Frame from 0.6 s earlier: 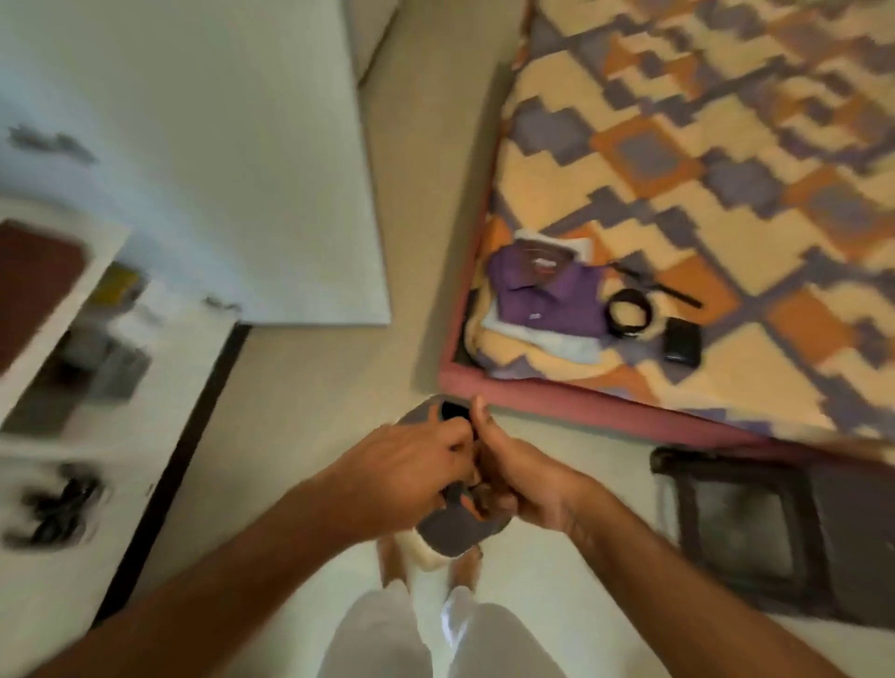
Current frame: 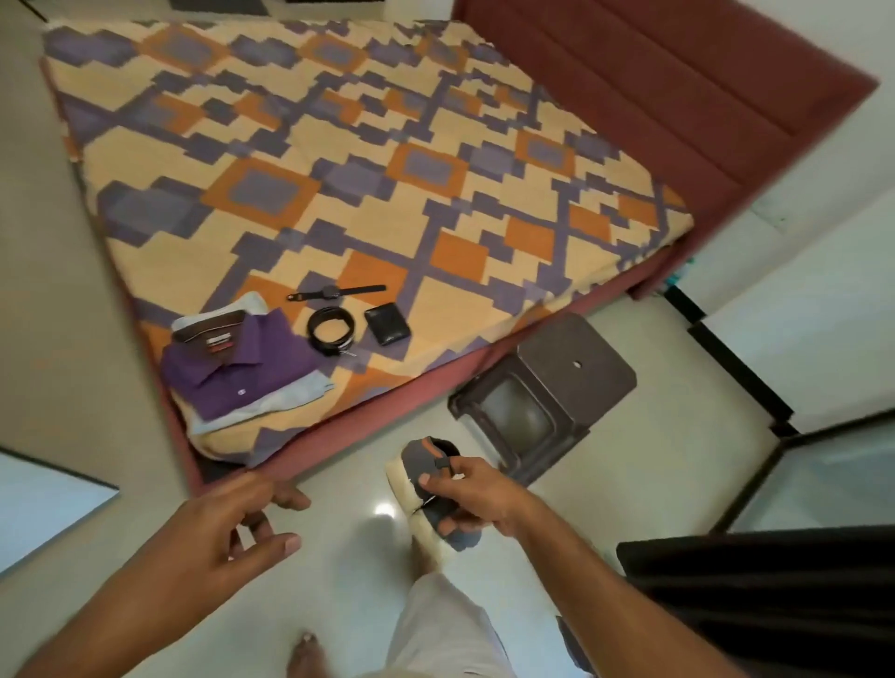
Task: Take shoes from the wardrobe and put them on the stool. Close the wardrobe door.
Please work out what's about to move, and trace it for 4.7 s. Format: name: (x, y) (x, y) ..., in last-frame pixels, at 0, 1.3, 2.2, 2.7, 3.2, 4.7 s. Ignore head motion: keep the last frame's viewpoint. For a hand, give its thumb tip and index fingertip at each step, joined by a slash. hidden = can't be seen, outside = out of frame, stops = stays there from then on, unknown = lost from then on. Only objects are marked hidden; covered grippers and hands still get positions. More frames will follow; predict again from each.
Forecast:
pair of gray slip-on shoes: (434, 496) (594, 336) (699, 429) (699, 429) (699, 429) hidden
left hand: (304, 535)/(314, 488) (457, 391)/(450, 381) (464, 651)/(466, 627) (549, 637)/(553, 620) outside unknown
right hand: (428, 474)/(440, 479) (566, 357)/(571, 361) (596, 508)/(594, 514) (663, 516)/(658, 519) (547, 540)/(549, 548) unknown

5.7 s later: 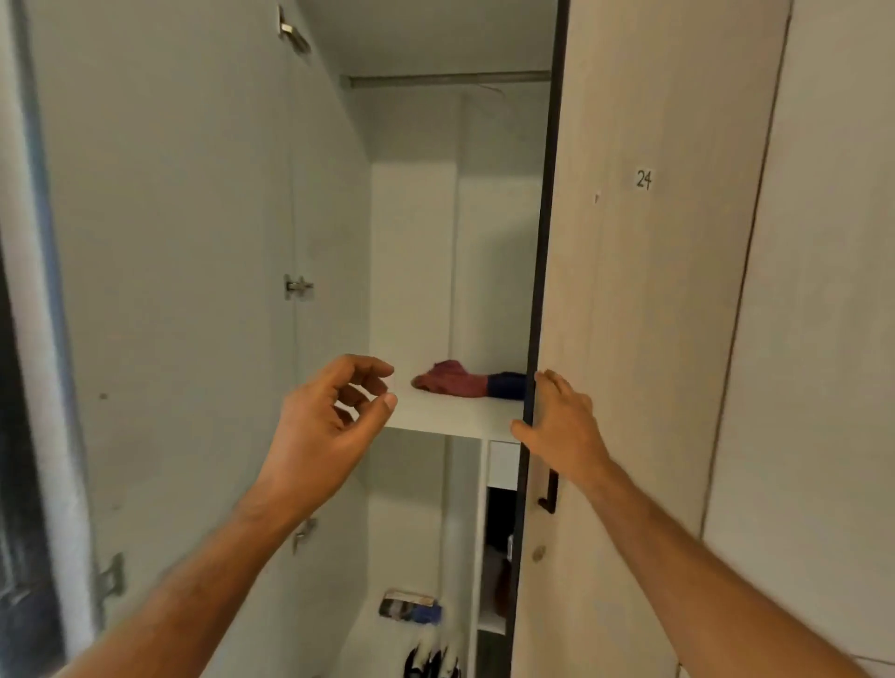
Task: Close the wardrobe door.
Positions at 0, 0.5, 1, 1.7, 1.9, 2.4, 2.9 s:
wardrobe door with number 24 sticker: (636, 335) (520, 319) (520, 319) (556, 334) (562, 318) (574, 322) (582, 330)
plain wardrobe door with black handle: (175, 335) (175, 335) (155, 304) (288, 321) (346, 309) (379, 322) (381, 332)
left hand: (390, 397)/(390, 372) (93, 354)/(48, 307) (115, 355)/(47, 332) (311, 382)/(306, 334) (401, 385)/(402, 343) (441, 375)/(462, 338) (451, 376)/(466, 337)
right hand: (512, 417)/(539, 369) (322, 433)/(335, 401) (370, 432)/(384, 404) (484, 402)/(515, 349) (483, 401)/(512, 341) (481, 397)/(501, 336) (481, 392)/(500, 335)

